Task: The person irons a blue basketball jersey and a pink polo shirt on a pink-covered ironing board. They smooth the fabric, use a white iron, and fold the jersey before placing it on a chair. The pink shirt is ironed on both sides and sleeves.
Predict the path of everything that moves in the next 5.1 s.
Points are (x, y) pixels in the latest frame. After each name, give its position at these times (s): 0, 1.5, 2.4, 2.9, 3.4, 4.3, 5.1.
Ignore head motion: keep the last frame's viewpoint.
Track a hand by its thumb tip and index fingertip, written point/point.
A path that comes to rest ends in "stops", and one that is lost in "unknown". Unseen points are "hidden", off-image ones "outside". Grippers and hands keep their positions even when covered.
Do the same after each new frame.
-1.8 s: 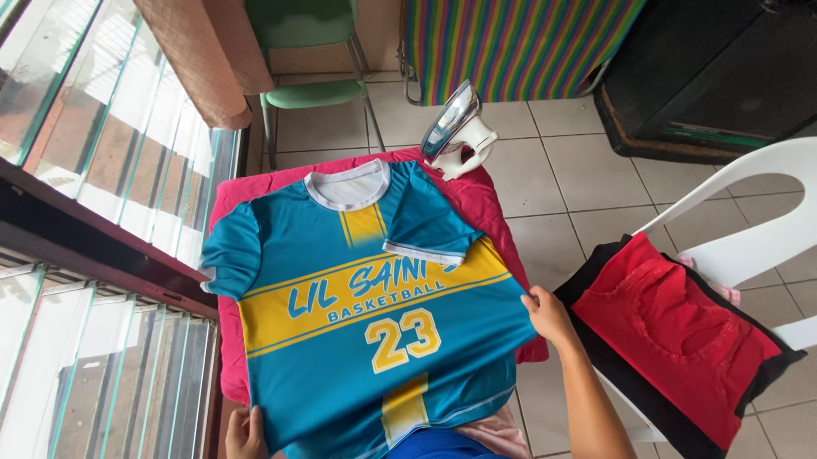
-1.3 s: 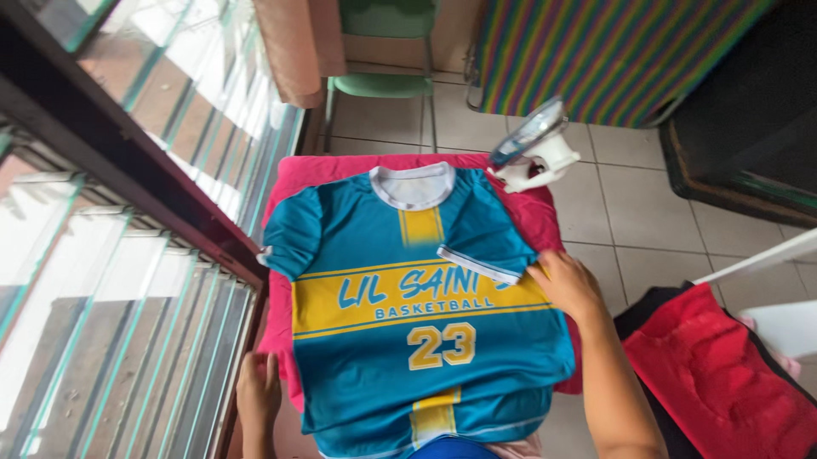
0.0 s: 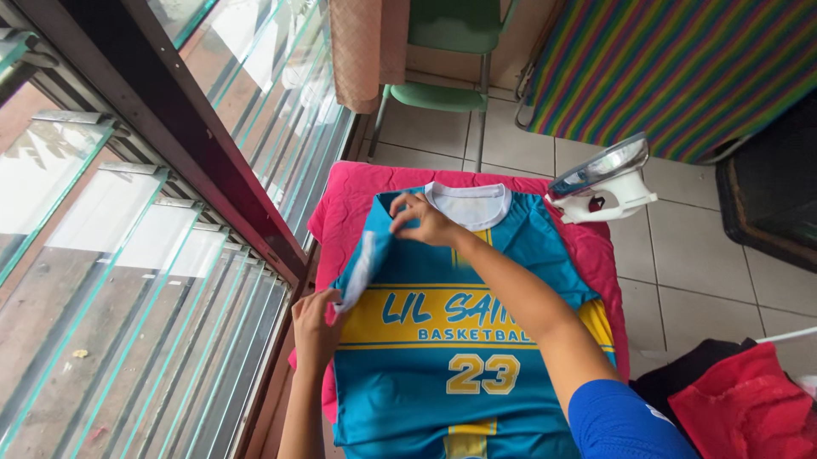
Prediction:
blue and yellow basketball jersey: (470, 325) (465, 337) (475, 335) (480, 335) (484, 338) (460, 311) (462, 303)
left hand: (339, 308)/(336, 292) (375, 322)/(375, 306) (356, 298)/(354, 285) (356, 298)/(350, 283) (351, 306)/(350, 291) (506, 217)/(501, 208) (521, 197)/(515, 192)
right hand: (399, 240)/(395, 234) (458, 249)/(454, 251) (386, 188)/(396, 183) (396, 199)/(405, 198) (394, 202)/(397, 195) (572, 293)/(577, 276) (567, 285)/(571, 278)

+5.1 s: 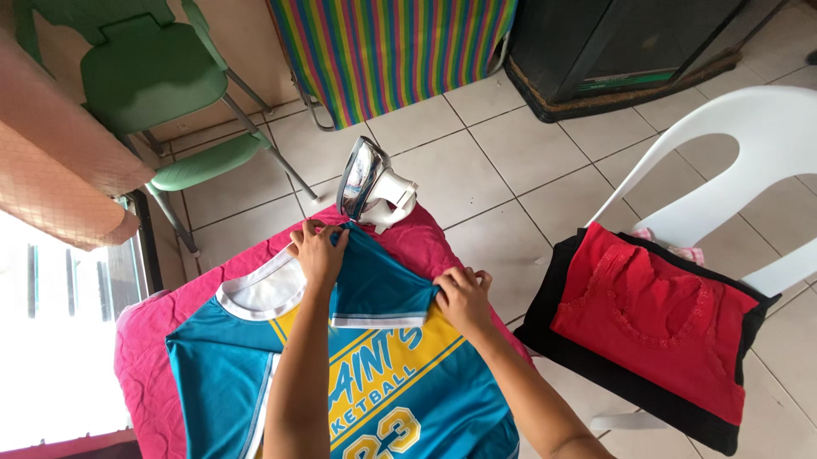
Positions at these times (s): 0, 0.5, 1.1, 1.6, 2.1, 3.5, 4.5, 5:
blue and yellow basketball jersey: (351, 382) (353, 388) (360, 392) (359, 398) (355, 404) (354, 415) (367, 449) (352, 419)
left hand: (348, 233)/(340, 230) (349, 325)/(352, 309) (343, 336)/(344, 316) (346, 322)/(341, 311) (342, 336)/(334, 317) outside outside outside
right hand: (439, 290)/(438, 283) (425, 311)/(420, 302) (409, 280)/(407, 264) (374, 246)/(372, 240) (357, 246)/(351, 241) outside (555, 340)/(553, 347) (495, 274)/(490, 273)

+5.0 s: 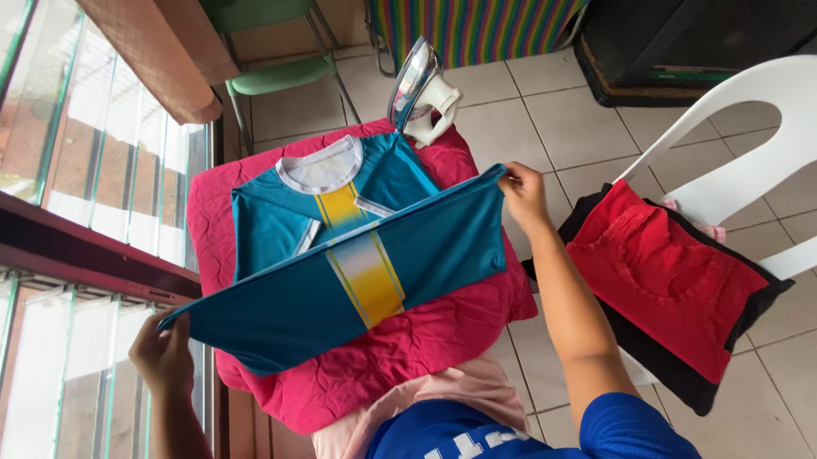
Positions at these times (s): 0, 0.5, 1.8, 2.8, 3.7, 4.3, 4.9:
blue and yellow basketball jersey: (357, 261) (350, 248) (358, 273) (352, 262) (336, 240) (344, 238) (350, 243)
left hand: (181, 316)/(179, 309) (222, 258)/(205, 256) (263, 392)/(250, 389) (196, 274)/(190, 269) (206, 223)/(191, 220) (260, 329)/(239, 339) (252, 311)/(240, 317)
right hand: (498, 179)/(494, 177) (441, 161)/(449, 155) (496, 274)/(507, 274) (452, 165)/(454, 158) (409, 169)/(423, 137) (458, 229)/(482, 221) (456, 225)/(466, 225)

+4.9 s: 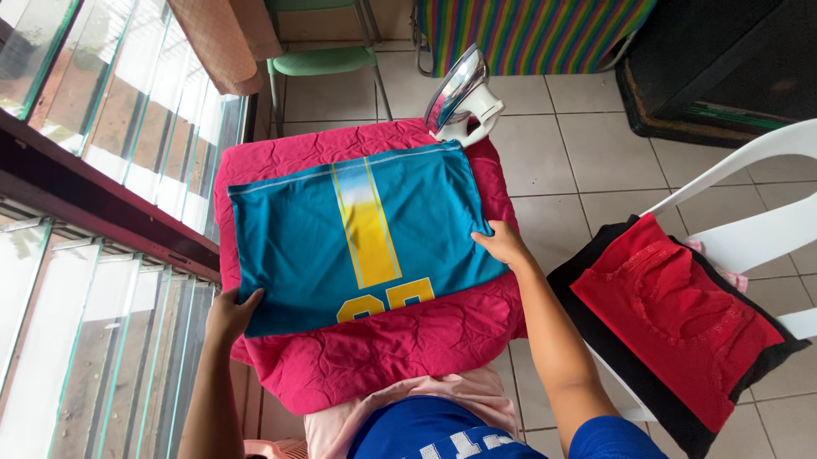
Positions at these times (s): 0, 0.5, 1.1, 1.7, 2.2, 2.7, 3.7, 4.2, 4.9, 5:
blue and yellow basketball jersey: (365, 238) (365, 242) (363, 248) (406, 224) (584, 247) (799, 275) (638, 318) (666, 324) (582, 262) (582, 262)
left hand: (261, 292)/(249, 296) (254, 300)/(229, 282) (261, 310)/(255, 291) (272, 231)/(277, 218) (472, 186)/(479, 171) (679, 175)/(689, 156) (531, 291)/(564, 260) (586, 305)/(584, 276) (512, 350)/(515, 317) (469, 369)/(464, 333)
right hand: (473, 235)/(483, 236) (476, 235)/(488, 220) (483, 240)/(474, 225) (558, 207)/(545, 198) (802, 283)/(785, 270) outside (727, 447)/(749, 436) (706, 384)/(732, 380) (515, 361)/(524, 334) (480, 364)/(484, 334)

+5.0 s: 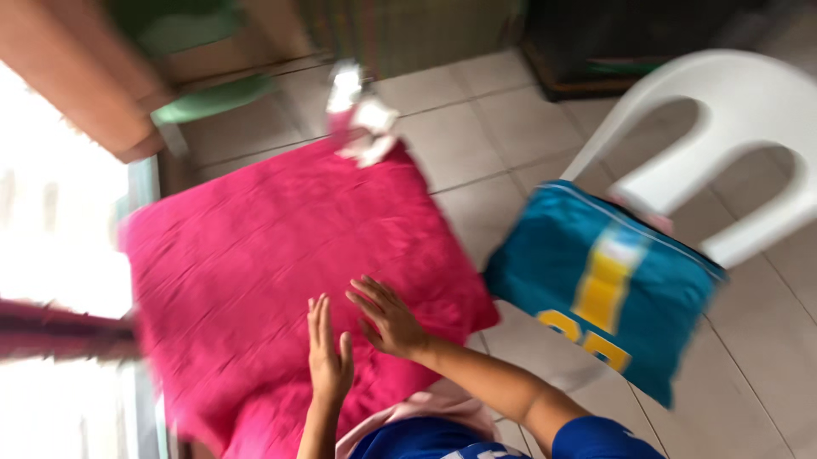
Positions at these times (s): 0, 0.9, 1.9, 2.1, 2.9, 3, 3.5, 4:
pink polo shirt: hidden outside outside outside outside outside outside (177, 274)
left hand: (348, 331)/(328, 300) outside outside outside outside outside outside (154, 377)/(90, 409)
right hand: (363, 322)/(352, 292) outside outside outside outside outside (90, 250)/(99, 240) (301, 252)/(288, 230)

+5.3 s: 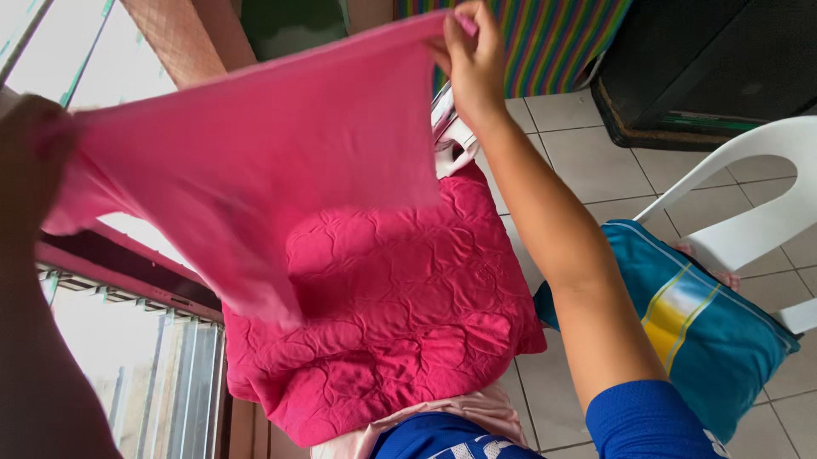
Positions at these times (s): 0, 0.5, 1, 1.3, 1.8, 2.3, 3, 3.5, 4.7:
pink polo shirt: (255, 159) (305, 216) (320, 253) (318, 257) (315, 252) stops
white clothes iron: (449, 134) (449, 134) (449, 134) (449, 134) (449, 134) (449, 134) (446, 127) (445, 245) (411, 238)
left hand: (89, 131)/(77, 138) (209, 318)/(215, 314) (261, 370)/(256, 359) (286, 381)/(271, 353) (367, 296)/(363, 269) (391, 283)/(390, 256) (414, 281)/(406, 248) (378, 264)/(367, 237) (377, 263)/(361, 236)
right hand: (449, 16)/(450, 21) (442, 217)/(444, 214) (454, 280)/(451, 275) (450, 271)/(450, 266) (433, 259)/(447, 259) (456, 181)/(476, 169) (460, 142)/(457, 143) (441, 222)/(450, 228) (404, 210)/(417, 203)

